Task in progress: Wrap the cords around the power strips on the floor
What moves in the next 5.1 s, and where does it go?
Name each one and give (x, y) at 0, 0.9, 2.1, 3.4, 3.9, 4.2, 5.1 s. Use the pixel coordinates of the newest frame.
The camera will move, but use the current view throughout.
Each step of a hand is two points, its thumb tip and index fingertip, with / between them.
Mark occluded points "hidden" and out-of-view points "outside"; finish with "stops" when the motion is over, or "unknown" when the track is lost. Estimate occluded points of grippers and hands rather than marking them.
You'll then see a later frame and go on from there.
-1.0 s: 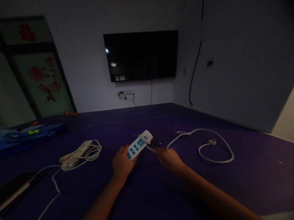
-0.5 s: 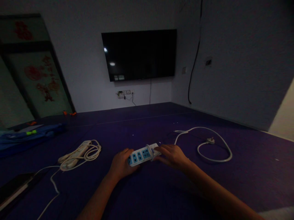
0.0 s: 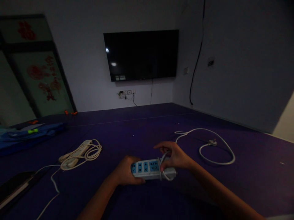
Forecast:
white power strip with blue sockets and cord: (153, 169) (163, 174) (136, 143) (152, 164) (154, 172) (157, 175) (161, 175)
left hand: (145, 184)/(142, 172) (156, 191)/(151, 174) (138, 153)/(132, 154) (144, 178)/(142, 163) (143, 184)/(142, 169) (147, 188)/(145, 174) (153, 186)/(151, 168)
right hand: (159, 171)/(154, 150) (157, 148)/(155, 154) (152, 157)/(153, 158) (159, 165)/(161, 146) (159, 172)/(159, 156) (161, 171)/(164, 162) (161, 159)/(164, 161)

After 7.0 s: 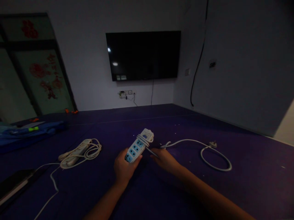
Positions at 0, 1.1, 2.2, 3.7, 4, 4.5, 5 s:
white power strip with blue sockets and cord: (139, 145) (147, 158) (150, 153) (147, 145) (149, 146) (151, 153) (151, 155)
left hand: (140, 156)/(134, 154) (141, 168)/(139, 155) (148, 169)/(144, 160) (145, 154)/(137, 148) (146, 156)/(138, 149) (153, 167)/(148, 154) (150, 164)/(151, 152)
right hand: (152, 156)/(150, 158) (156, 161)/(158, 154) (153, 154)/(150, 152) (149, 153)/(157, 161) (151, 150)/(160, 160) (155, 147)/(164, 156) (156, 151)/(163, 158)

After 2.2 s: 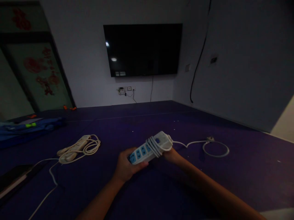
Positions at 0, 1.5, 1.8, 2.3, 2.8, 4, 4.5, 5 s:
white power strip with blue sockets and cord: (150, 149) (146, 141) (148, 142) (150, 148) (150, 150) (142, 146) (142, 141) (148, 143)
left hand: (147, 164)/(143, 155) (144, 150)/(136, 144) (146, 151)/(138, 144) (152, 162)/(147, 149) (149, 159)/(150, 147) (142, 152)/(144, 150) (144, 151)/(138, 145) (141, 154)/(138, 144)
right hand: (153, 149)/(149, 148) (149, 148)/(156, 156) (151, 145)/(159, 155) (155, 143)/(163, 151) (155, 146)/(163, 153) (153, 148)/(155, 158) (148, 151)/(151, 155) (147, 150)/(150, 157)

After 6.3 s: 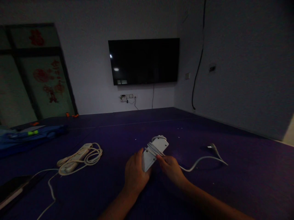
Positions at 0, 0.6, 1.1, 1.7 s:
white power strip with blue sockets and cord: (153, 153) (152, 152) (149, 150) (146, 148)
left hand: (148, 164)/(143, 149) (148, 163)/(142, 145) (143, 161)/(141, 144) (139, 158)/(139, 143)
right hand: (156, 154)/(161, 167) (156, 157)/(161, 168) (153, 155)/(155, 169) (152, 162)/(161, 172)

